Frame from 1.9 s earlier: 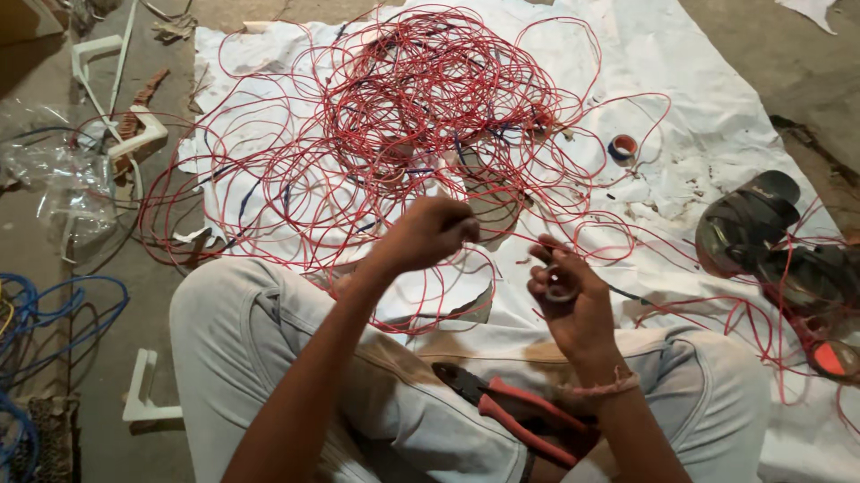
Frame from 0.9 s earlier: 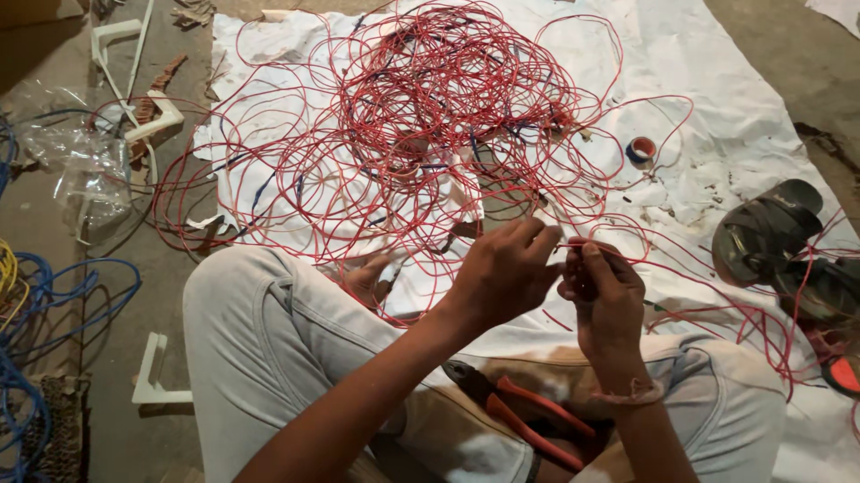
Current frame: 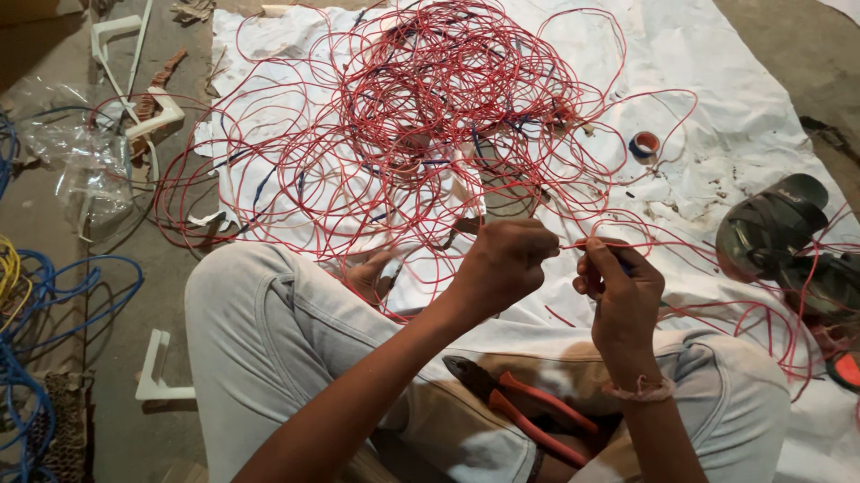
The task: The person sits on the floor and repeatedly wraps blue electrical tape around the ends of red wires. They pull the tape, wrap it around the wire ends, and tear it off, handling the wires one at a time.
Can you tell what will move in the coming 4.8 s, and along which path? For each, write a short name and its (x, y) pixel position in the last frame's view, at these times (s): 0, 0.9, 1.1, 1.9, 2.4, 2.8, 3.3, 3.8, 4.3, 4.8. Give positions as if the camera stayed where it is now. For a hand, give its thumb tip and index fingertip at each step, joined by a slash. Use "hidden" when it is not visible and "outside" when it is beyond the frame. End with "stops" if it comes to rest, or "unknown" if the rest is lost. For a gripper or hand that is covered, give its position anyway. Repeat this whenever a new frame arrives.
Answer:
blue electrical tape roll: (595, 276) (596, 277) (599, 277) (546, 284) (556, 240) (551, 246) (531, 254) (552, 230) (542, 238) (564, 234)
red wire with taped splice: (571, 246) (571, 241) (573, 241) (556, 216) (555, 220) (557, 220) (537, 213) (550, 217) stops
left hand: (539, 256)/(552, 251) (551, 242)/(541, 244) (556, 245)/(550, 250) (547, 232)/(542, 210) (552, 240)/(552, 204) (538, 242)/(551, 208) (524, 243)/(524, 208) (539, 227)/(538, 213) (532, 218)/(531, 215) (524, 253)/(529, 239)
right hand: (596, 243)/(586, 245) (601, 241)/(589, 244) (602, 242)/(590, 243) (544, 291)/(552, 275) (550, 259)/(544, 247) (542, 267)/(545, 247) (537, 278)/(536, 275) (553, 253)/(539, 243) (545, 255)/(529, 256) (572, 247)/(570, 230)

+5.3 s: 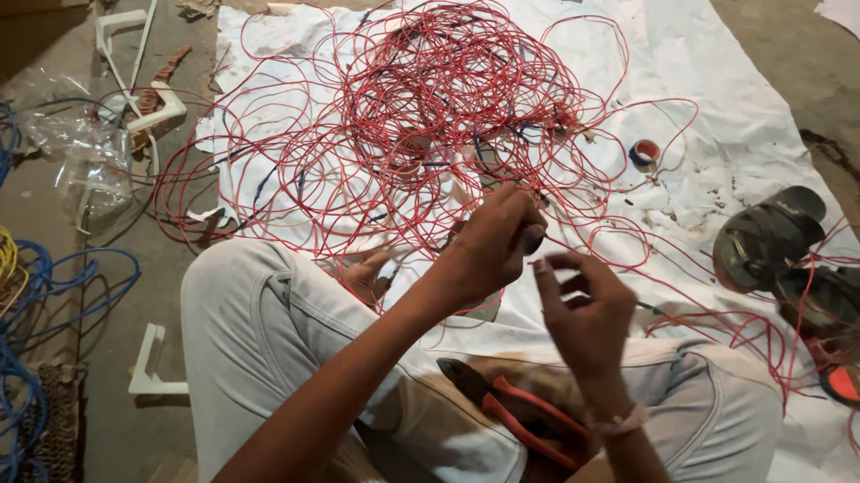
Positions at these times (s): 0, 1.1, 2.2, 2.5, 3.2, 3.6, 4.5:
blue electrical tape roll: (532, 239) (555, 259) (544, 255) (530, 251) (553, 274) (551, 267) (540, 270)
red wire with taped splice: (548, 237) (555, 239) (551, 237) (538, 230) (545, 250) (550, 242) (555, 255)
left hand: (535, 232)/(533, 227) (530, 234)/(525, 235) (536, 232)/(527, 228) (525, 227)/(509, 224) (529, 254)/(521, 242) (525, 237)/(526, 232) (518, 247)/(528, 241)
right hand: (543, 265)/(555, 261) (554, 277)/(584, 244) (568, 268)/(593, 248) (547, 268)/(560, 256) (523, 291)/(534, 277) (560, 260)/(582, 258) (562, 264)/(570, 251)

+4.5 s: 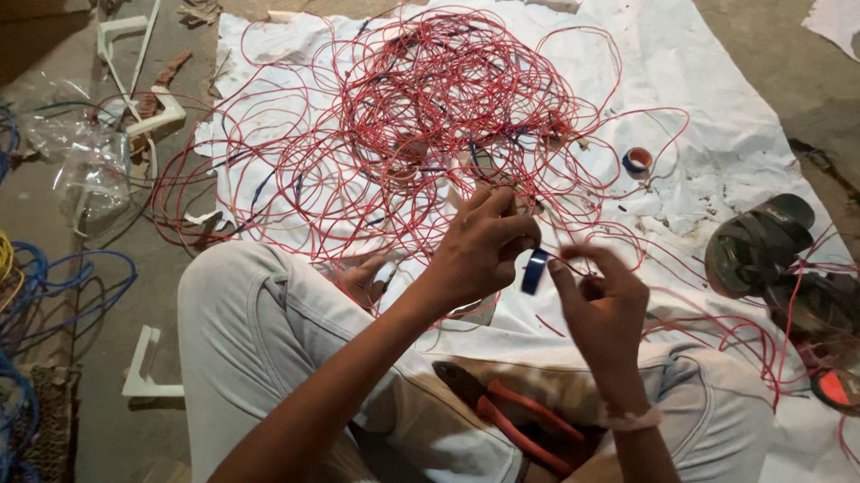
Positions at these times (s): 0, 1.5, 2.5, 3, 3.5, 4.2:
blue electrical tape roll: (535, 271) (538, 242) (537, 291) (549, 248) (511, 258) (544, 263)
red wire with taped splice: (550, 256) (544, 259) (538, 266) (552, 267) (519, 273) (548, 259)
left hand: (513, 248)/(523, 242) (561, 264)/(530, 256) (534, 239)/(527, 246) (560, 273)/(548, 252) (520, 238)/(516, 262) (541, 269)/(543, 245)
right hand: (557, 265)/(565, 252) (547, 267)/(546, 263) (563, 274)/(551, 252) (554, 271)/(553, 270) (531, 273)/(541, 279) (562, 268)/(555, 244)

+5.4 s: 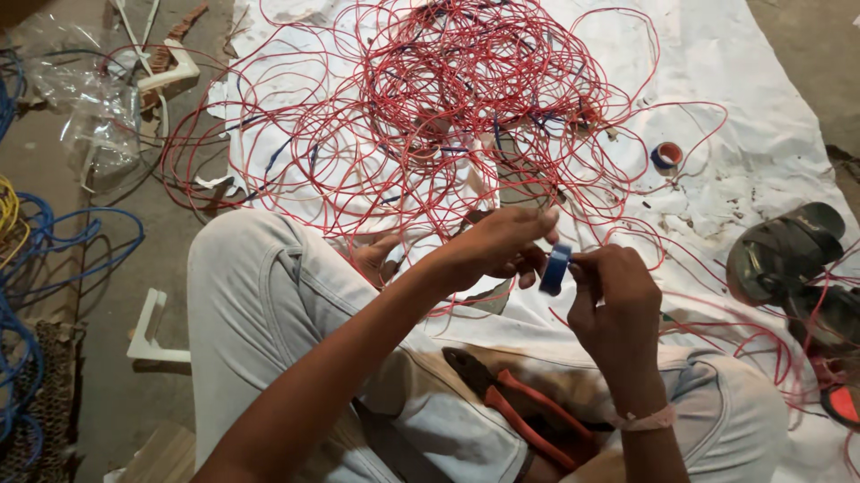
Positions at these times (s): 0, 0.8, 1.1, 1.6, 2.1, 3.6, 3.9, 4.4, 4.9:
blue electrical tape roll: (555, 268) (547, 288) (576, 231) (541, 280) (577, 227) (569, 265) (568, 275) (563, 264) (607, 236)
red wire with taped splice: (564, 262) (551, 261) (572, 255) (558, 270) (577, 253) (544, 241) (563, 264) (572, 242) (579, 242)
left hand: (552, 222)/(546, 243) (556, 245)/(546, 249) (565, 227)/(576, 244) (553, 259)/(546, 280) (542, 219)/(572, 231) (530, 236)/(520, 232) (553, 268)/(557, 255) (558, 238)/(551, 236) (550, 250)/(567, 240)
right hand: (575, 265)/(578, 261) (575, 272)/(565, 262) (590, 274)/(585, 263) (586, 283)/(573, 267) (600, 275)/(594, 254) (608, 263)/(583, 269) (554, 283)/(556, 270) (568, 256)/(586, 252) (603, 296)/(612, 240)

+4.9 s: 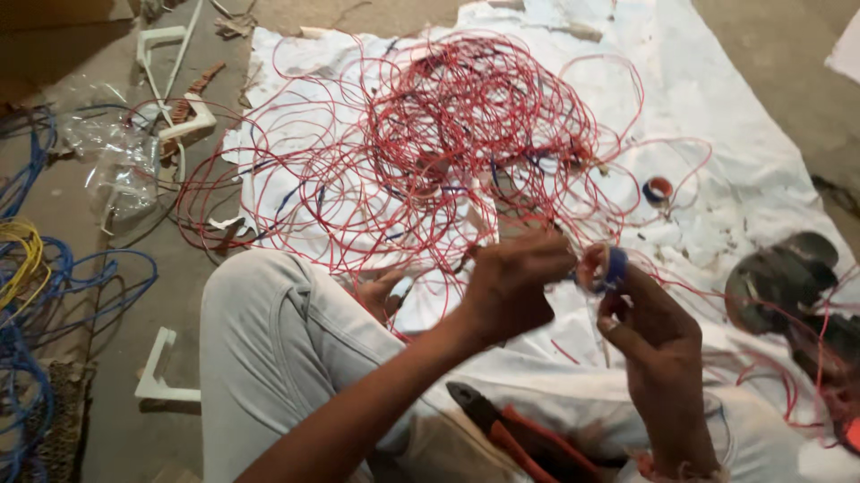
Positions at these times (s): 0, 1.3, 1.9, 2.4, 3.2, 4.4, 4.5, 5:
blue electrical tape roll: (602, 268) (602, 264) (597, 257) (566, 283) (572, 284) (568, 300) (568, 302) (576, 290)
red wire with taped splice: (575, 275) (571, 281) (593, 280) (569, 282) (577, 287) (560, 279) (565, 280) (552, 266)
left hand: (548, 283)/(564, 273) (543, 277)/(547, 271) (581, 277)/(576, 271) (558, 284)/(544, 284) (550, 290)/(547, 285) (546, 281)/(547, 278) (555, 275)/(553, 273) (526, 262)/(529, 262)
right hand: (601, 327)/(607, 272) (596, 308)/(611, 269) (607, 293)/(642, 303) (560, 298)/(568, 290) (563, 321)/(569, 284) (549, 296)/(564, 298) (572, 293)/(602, 291) (588, 293)/(584, 298)

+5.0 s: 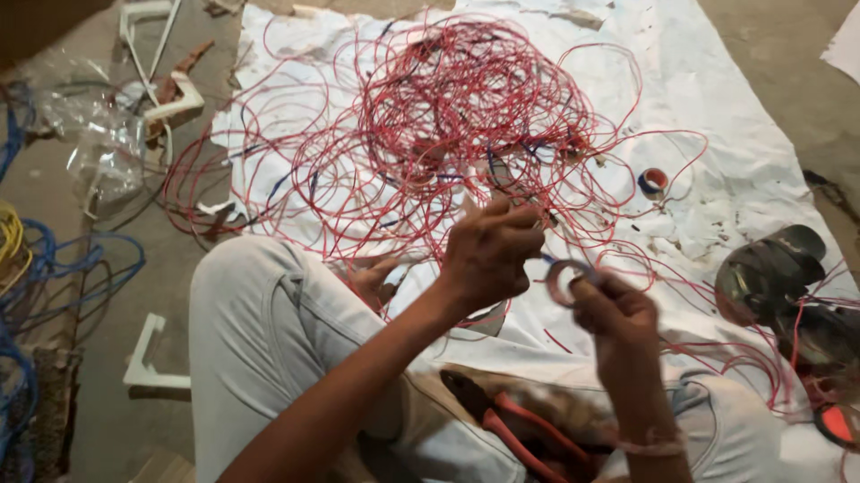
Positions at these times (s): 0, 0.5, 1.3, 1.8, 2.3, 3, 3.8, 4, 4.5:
blue electrical tape roll: (571, 283) (567, 287) (545, 279) (560, 310) (542, 270) (537, 273) (547, 267) (538, 264) (534, 308)
red wire with taped splice: (548, 259) (567, 274) (546, 265) (550, 292) (553, 289) (552, 292) (554, 289) (545, 289) (534, 293)
left hand: (522, 254)/(525, 255) (555, 267)/(549, 258) (523, 263)/(534, 258) (543, 297)/(534, 310) (564, 272)/(549, 298) (555, 272)/(546, 285) (563, 253)/(556, 288) (565, 260)/(543, 291) (545, 282)/(530, 288)
right hand: (583, 286)/(579, 291) (570, 287)/(593, 278) (547, 291)/(544, 279) (566, 307)/(555, 293) (558, 293)/(558, 290) (566, 300)/(573, 296) (568, 290)/(568, 289) (558, 294)/(560, 293) (558, 300)/(557, 276)

